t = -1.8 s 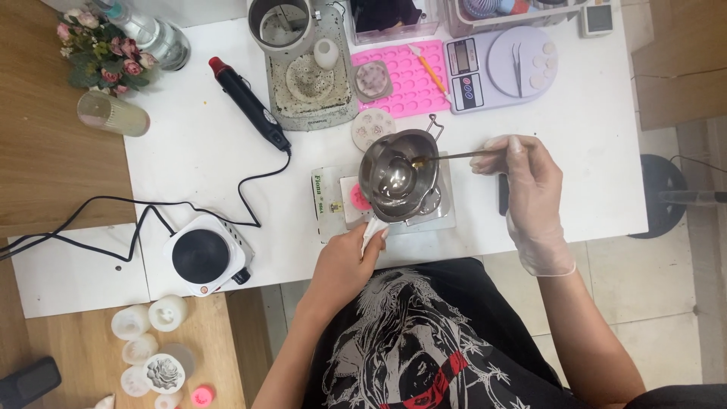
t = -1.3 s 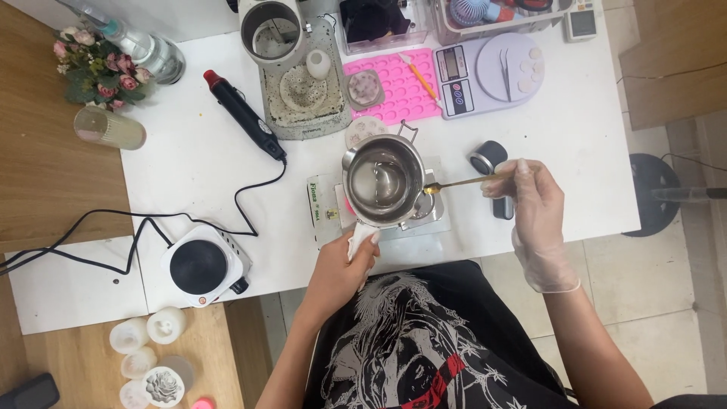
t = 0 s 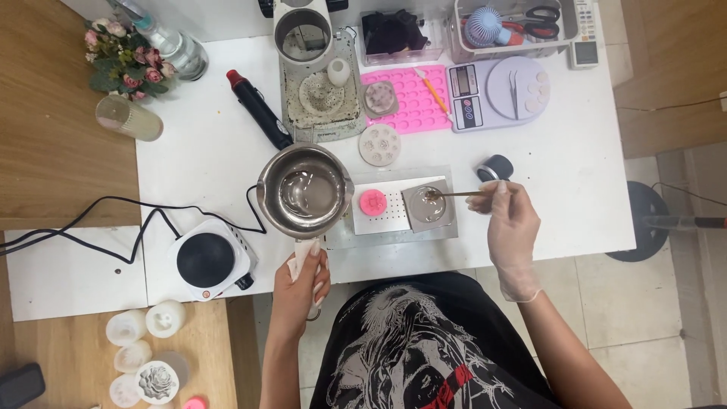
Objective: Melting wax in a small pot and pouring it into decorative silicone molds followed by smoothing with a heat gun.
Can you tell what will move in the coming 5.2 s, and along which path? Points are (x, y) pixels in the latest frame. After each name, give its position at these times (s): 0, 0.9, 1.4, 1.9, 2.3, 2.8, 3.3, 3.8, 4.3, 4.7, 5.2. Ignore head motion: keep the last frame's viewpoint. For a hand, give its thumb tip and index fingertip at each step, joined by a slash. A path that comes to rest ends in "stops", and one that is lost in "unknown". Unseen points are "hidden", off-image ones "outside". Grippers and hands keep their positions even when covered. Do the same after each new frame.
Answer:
small steel melting pot: (304, 191) (314, 191) (309, 195) (303, 197) (303, 198) (298, 207) (229, 234) (211, 237) (213, 240) (214, 231) (214, 231)
gold stirring spoon: (463, 193) (459, 193) (461, 199) (455, 204) (468, 187) (374, 188) (249, 231) (229, 241) (220, 235) (234, 221) (234, 221)
white paper tissue: (302, 258) (309, 258) (305, 262) (299, 263) (300, 263) (293, 271) (239, 283) (224, 287) (218, 297) (210, 303) (234, 321)
left hand: (315, 247)/(324, 266) (322, 248)/(329, 269) (318, 251)/(325, 272) (312, 252)/(321, 270) (312, 254)/(322, 269) (304, 262)/(317, 276) (245, 272)/(261, 279) (215, 281)/(242, 276) (206, 293)/(236, 279) (204, 295)/(229, 283) (234, 310)/(247, 304)
right hand: (499, 185)/(484, 189) (494, 185)/(477, 191) (491, 187)/(475, 194) (478, 207)/(476, 208) (499, 179)/(484, 185) (412, 170)/(393, 180) (255, 222)/(248, 225) (227, 235)/(222, 238) (227, 235)/(226, 217) (271, 244)/(269, 245) (259, 246)/(246, 258)

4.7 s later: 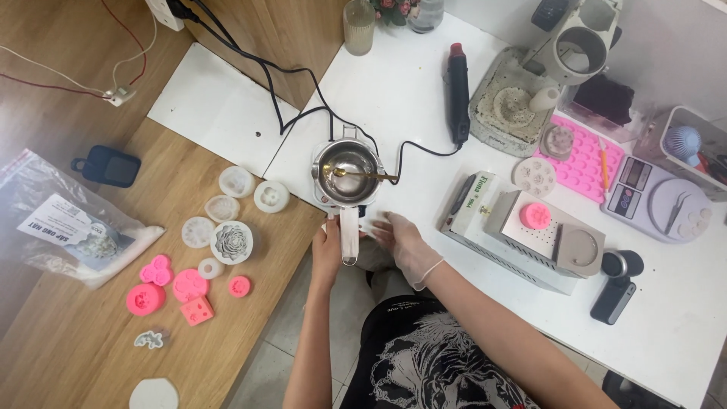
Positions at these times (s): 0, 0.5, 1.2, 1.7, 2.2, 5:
black handheld fan: (617, 284) (617, 284) (617, 284) (617, 284) (617, 284) outside
white paper tissue: (328, 226) (317, 254) (311, 274) (319, 271) (319, 285) hidden
left hand: (331, 217)/(351, 220) (324, 245)/(334, 247) (325, 264)/(330, 265) (332, 264)/(334, 267) (332, 276)/(338, 278) unknown
right hand: (391, 212)/(383, 211) (363, 206)/(349, 209) (369, 204)/(361, 204) (357, 210)/(366, 213) (359, 222)/(370, 218) outside

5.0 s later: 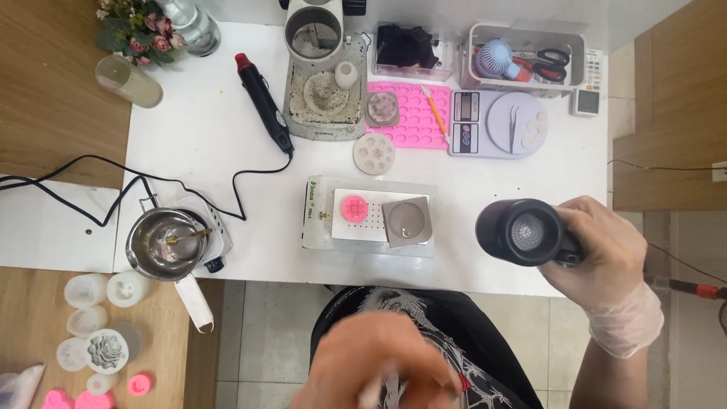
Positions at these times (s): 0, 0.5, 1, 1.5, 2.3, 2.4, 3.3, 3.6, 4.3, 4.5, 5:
black handheld fan: (534, 235) (484, 215) (469, 225) (458, 221) (468, 206) (464, 218) (434, 197) (453, 224) (423, 246) (407, 215) (430, 249)
white paper tissue: hidden (326, 285) (319, 277) (320, 283) (327, 286) (328, 288) (323, 286) (320, 284) (310, 279) (312, 276) (329, 267)
right hand: (532, 236)/(545, 217) (496, 226)/(497, 201) (481, 225)/(481, 203) (471, 228)/(469, 206) (478, 214)/(480, 196) (474, 223)/(474, 204) (445, 206)/(445, 188) (465, 227)/(464, 209) (434, 243)/(434, 231) (415, 225)/(422, 210) (423, 270)/(443, 239)

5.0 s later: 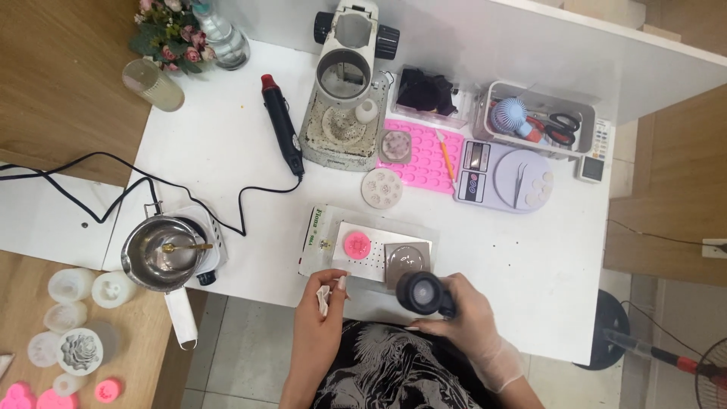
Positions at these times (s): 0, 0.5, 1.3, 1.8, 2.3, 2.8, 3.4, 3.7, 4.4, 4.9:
black handheld fan: (427, 295) (442, 279) (447, 261) (429, 259) (429, 266) (428, 263) (444, 256) (449, 287) (422, 295) (450, 290)
white paper tissue: (324, 299) (339, 299) (341, 289) (320, 293) (337, 294) (325, 294) (335, 297) (339, 299) (334, 301) (341, 294)
left hand: (341, 283)/(344, 276) (354, 282)/(355, 272) (360, 278)/(363, 272) (338, 283)/(342, 277) (350, 285)/(356, 279) (337, 284)/(341, 277) (354, 285)/(359, 281) (357, 285)/(360, 282) (354, 288)/(357, 284) (361, 282)/(363, 277)
right hand: (416, 313)/(440, 284) (434, 293)/(455, 274) (432, 281)/(454, 266) (414, 276)/(440, 263) (417, 284)/(439, 268) (418, 282)/(442, 265) (428, 275)/(453, 262) (430, 298)/(454, 285) (413, 303)/(438, 285) (434, 303)/(457, 288)

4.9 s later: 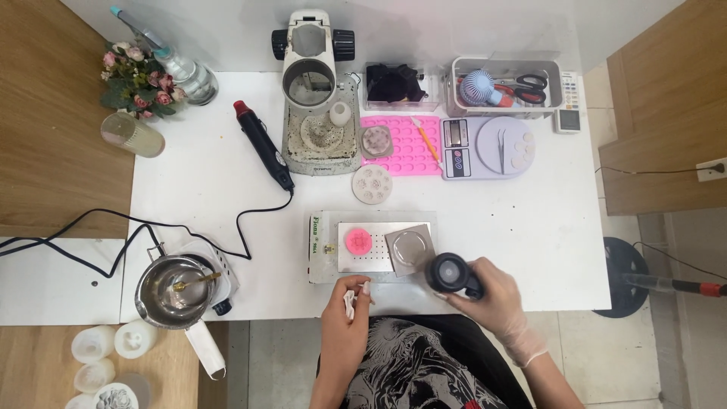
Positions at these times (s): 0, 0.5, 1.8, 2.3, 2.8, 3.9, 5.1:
black handheld fan: (453, 276) (458, 248) (428, 211) stops
white paper tissue: (350, 303) (344, 304) (354, 312) (348, 313) (352, 312) (346, 318) (345, 323)
left hand: (365, 287)/(367, 283) (358, 287)/(361, 283) (367, 296)/(369, 290) (361, 298)/(362, 292) (364, 297)/(365, 291) (359, 302)/(360, 295) (357, 307)/(359, 299)
right hand: (441, 292)/(459, 273) (443, 267)/(463, 250) (421, 218)/(429, 217) stops

